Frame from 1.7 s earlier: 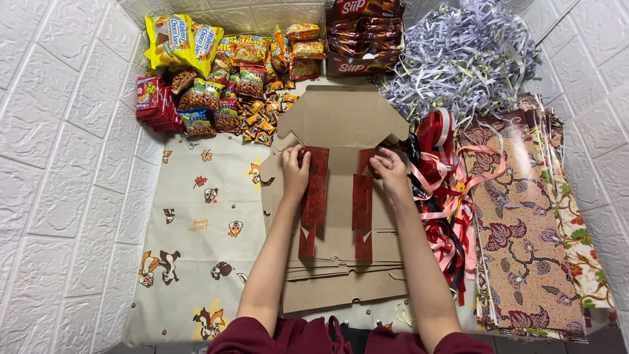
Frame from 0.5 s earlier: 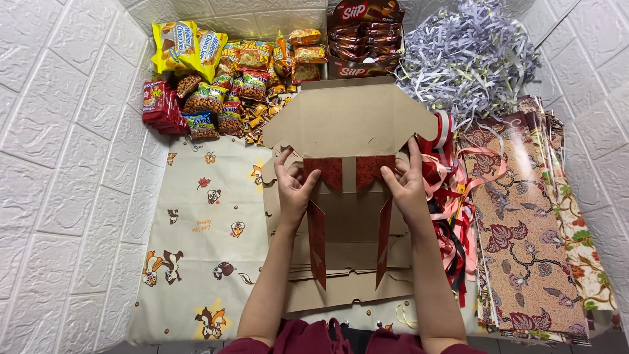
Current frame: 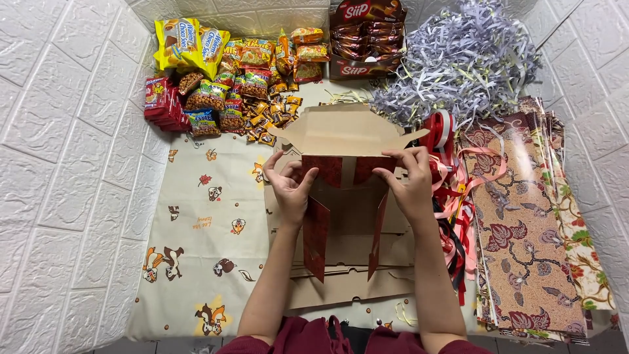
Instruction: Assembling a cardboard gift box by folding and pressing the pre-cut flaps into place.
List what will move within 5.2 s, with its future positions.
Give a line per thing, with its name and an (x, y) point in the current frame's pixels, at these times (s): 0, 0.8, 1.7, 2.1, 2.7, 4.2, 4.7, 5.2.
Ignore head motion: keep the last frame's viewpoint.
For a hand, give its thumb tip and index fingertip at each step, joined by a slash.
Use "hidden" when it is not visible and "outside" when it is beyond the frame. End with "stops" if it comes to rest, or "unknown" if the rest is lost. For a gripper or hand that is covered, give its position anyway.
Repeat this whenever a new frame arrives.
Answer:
brown cardboard box blank with red flaps: (347, 192) (350, 206) (344, 190) stops
left hand: (313, 171)/(280, 151) (313, 161)/(311, 154) (332, 163)/(321, 146) (341, 175)/(329, 155) (341, 175)/(329, 155) (340, 175)/(329, 155) (347, 176)/(329, 155) (346, 176)/(329, 155)
right hand: (373, 170)/(384, 150) (385, 153)/(406, 129) (371, 160)/(372, 143) (350, 177)/(356, 158) stops

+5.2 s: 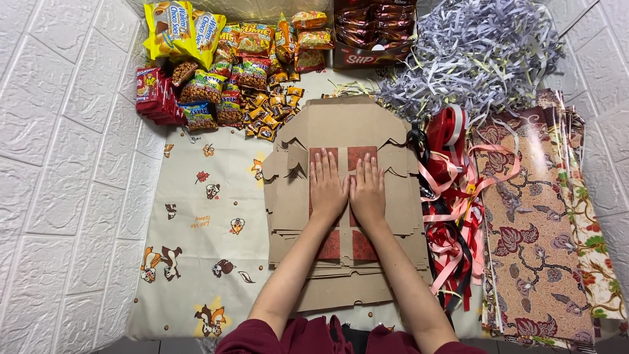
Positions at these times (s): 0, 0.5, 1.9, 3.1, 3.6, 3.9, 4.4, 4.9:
brown cardboard box blank with red flaps: (345, 191) (345, 190) (345, 189) (349, 174) stops
left hand: (349, 176)/(331, 153) (349, 176)/(331, 153) (349, 176)/(331, 154) (352, 158)/(336, 135) (351, 158)/(354, 135) stops
right hand: (352, 180)/(358, 161) (353, 191)/(356, 171) (352, 210)/(354, 191) (355, 157)/(371, 139) (357, 163)/(365, 144) (357, 176)/(361, 157) stops

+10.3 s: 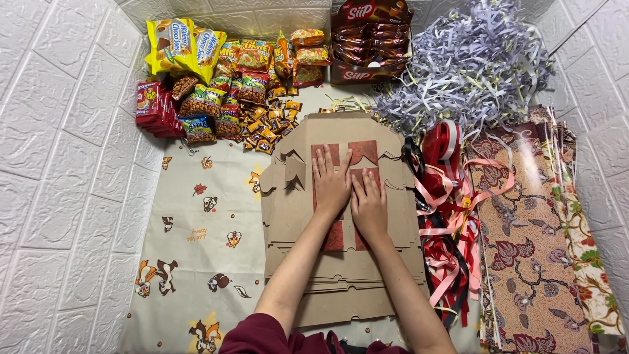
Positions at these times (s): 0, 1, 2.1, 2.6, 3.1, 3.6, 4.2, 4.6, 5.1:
left hand: (349, 170)/(350, 150) (349, 170)/(350, 150) (348, 169)/(350, 150) (348, 170)/(350, 151) (348, 170)/(349, 151) (348, 170)/(349, 150) (334, 172)/(336, 164) (335, 184)/(340, 179) (345, 197)/(342, 182)
right hand: (354, 194)/(352, 178) (353, 194)/(352, 177) (363, 164)/(373, 146) (363, 166)/(368, 148) (356, 184)/(363, 165) (353, 202)/(359, 183) stops

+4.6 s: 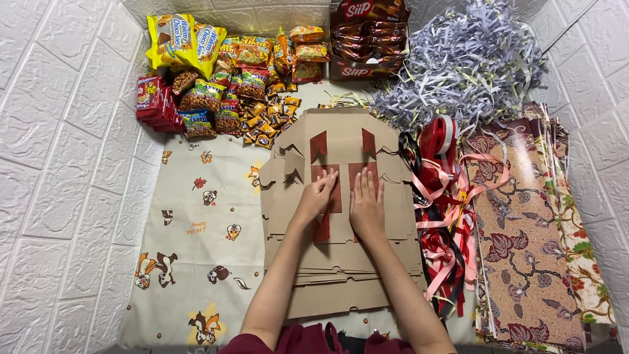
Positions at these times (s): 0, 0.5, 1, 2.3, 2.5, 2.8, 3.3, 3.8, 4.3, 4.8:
left hand: (334, 177)/(338, 173) (344, 190)/(341, 176) (348, 194)/(342, 177) stops
right hand: (351, 195)/(357, 176) (352, 195)/(358, 175) (351, 195)/(358, 176) (352, 213)/(354, 192) (353, 215)/(354, 194) (353, 214)/(354, 193) (351, 213)/(354, 193) (352, 214)/(354, 194) (349, 231)/(353, 209) (346, 247)/(353, 221)

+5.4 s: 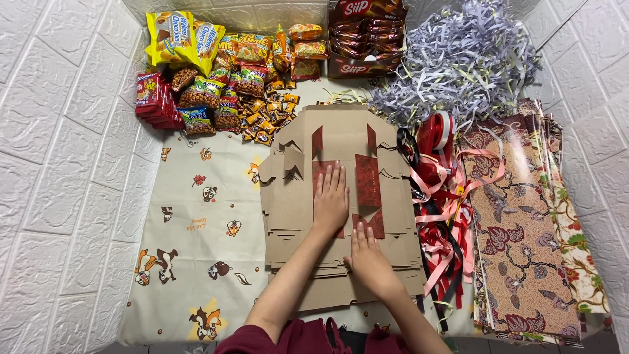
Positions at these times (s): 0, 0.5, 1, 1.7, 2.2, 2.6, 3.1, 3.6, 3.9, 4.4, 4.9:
left hand: (349, 188)/(343, 166) (347, 189)/(343, 168) (347, 189)/(343, 168) (348, 189)/(345, 167) (348, 189)/(344, 167) (349, 189)/(344, 168) (331, 147)/(318, 130) (336, 161)/(327, 142) (339, 169)/(329, 148) (330, 179)/(334, 170) (345, 207)/(336, 186)
right hand: (344, 258)/(354, 231) (375, 231)/(375, 236) (387, 169)/(386, 153) (354, 160)/(362, 141) (353, 174)/(357, 156) stops

